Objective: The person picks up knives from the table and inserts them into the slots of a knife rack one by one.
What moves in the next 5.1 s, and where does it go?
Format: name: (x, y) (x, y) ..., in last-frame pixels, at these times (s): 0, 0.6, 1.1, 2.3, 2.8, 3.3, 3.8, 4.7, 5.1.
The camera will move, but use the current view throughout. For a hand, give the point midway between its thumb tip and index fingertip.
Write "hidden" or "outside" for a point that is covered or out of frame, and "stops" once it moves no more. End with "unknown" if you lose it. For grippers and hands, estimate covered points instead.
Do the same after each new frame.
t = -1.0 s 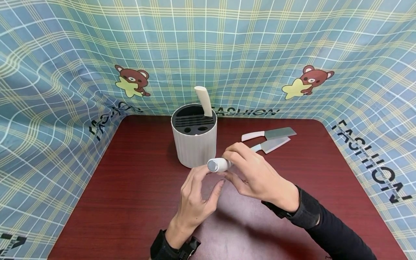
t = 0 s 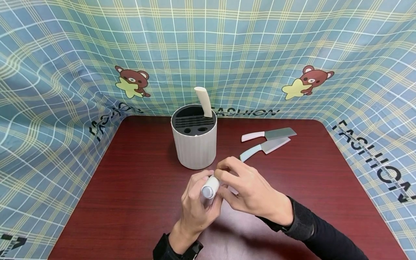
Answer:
white-handled knife with metal end cap: (212, 186) (213, 189) (208, 178) (197, 147) (198, 126) (199, 102) (206, 82) (213, 78) (213, 79)
left hand: (215, 184) (213, 185) (210, 179) (200, 153) (200, 131) (201, 107) (206, 85) (215, 78) (215, 79)
right hand: (216, 183) (216, 186) (221, 185) (222, 191) (220, 194) (220, 195) (220, 193) stops

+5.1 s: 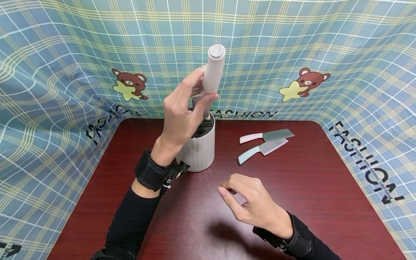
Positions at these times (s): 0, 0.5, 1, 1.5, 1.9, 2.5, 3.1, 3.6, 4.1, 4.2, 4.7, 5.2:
white-handled knife with metal end cap: (211, 82) (213, 83) (214, 84) (213, 85) (211, 87) (213, 91) (213, 94) (213, 97) (212, 99) (212, 100) (212, 104) (212, 107)
left hand: (213, 82) (214, 84) (215, 84) (214, 84) (213, 87) (214, 90) (213, 94) (213, 98) (213, 101) (213, 102) (212, 106) (212, 110)

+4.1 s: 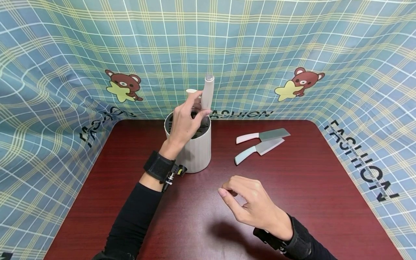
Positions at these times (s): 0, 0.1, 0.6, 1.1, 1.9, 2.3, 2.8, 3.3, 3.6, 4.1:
white-handled knife with metal end cap: (207, 100) (206, 101) (207, 104) (207, 107) (204, 110) (201, 111) stops
left hand: (208, 102) (208, 103) (207, 107) (207, 110) (205, 114) (202, 114) (198, 114) (199, 121) (199, 127) (205, 147)

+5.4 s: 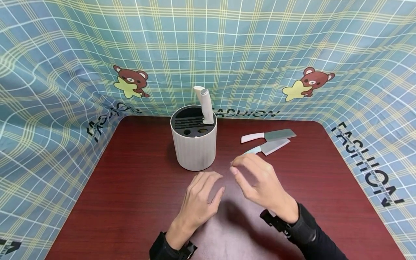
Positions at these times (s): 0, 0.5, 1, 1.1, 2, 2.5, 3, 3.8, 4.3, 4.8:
left hand: (223, 183) (222, 187) (220, 189) (219, 189) (217, 191) (217, 191) (217, 190) (217, 191) stops
right hand: (232, 168) (245, 132) (247, 125) (247, 124) (250, 129) (253, 135) stops

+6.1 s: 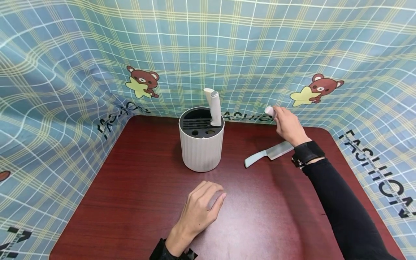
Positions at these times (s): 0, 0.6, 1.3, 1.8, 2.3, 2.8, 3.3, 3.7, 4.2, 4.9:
pink-handled cleaver: (276, 116) (282, 106) (277, 104) (270, 112) (259, 117) (250, 129) (241, 143) (230, 161) (221, 176) (216, 187)
left hand: (225, 194) (226, 193) (227, 194) (225, 194) (223, 193) (223, 190) (223, 186) (224, 181) (220, 181) (217, 187)
right hand: (275, 112) (283, 103) (277, 101) (269, 106) (259, 114) (250, 124) (242, 139) (233, 157) (224, 172) (219, 182)

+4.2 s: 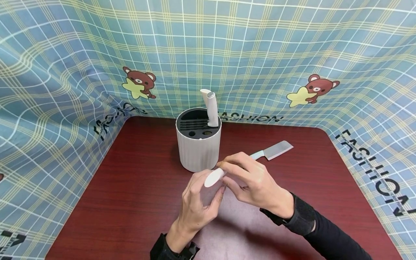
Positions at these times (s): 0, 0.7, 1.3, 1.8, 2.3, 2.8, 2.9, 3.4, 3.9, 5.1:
pink-handled cleaver: (217, 177) (212, 188) (214, 192) (215, 192) (214, 190) (204, 176) (200, 174) (194, 166) (184, 155) (184, 93)
left hand: (217, 181) (214, 188) (215, 192) (212, 191) (213, 190) (205, 178) (203, 176) (194, 169) (182, 159) (185, 96)
right hand: (220, 172) (215, 183) (215, 188) (215, 192) (218, 189) (227, 195) (226, 196) (223, 201) (222, 200) unknown

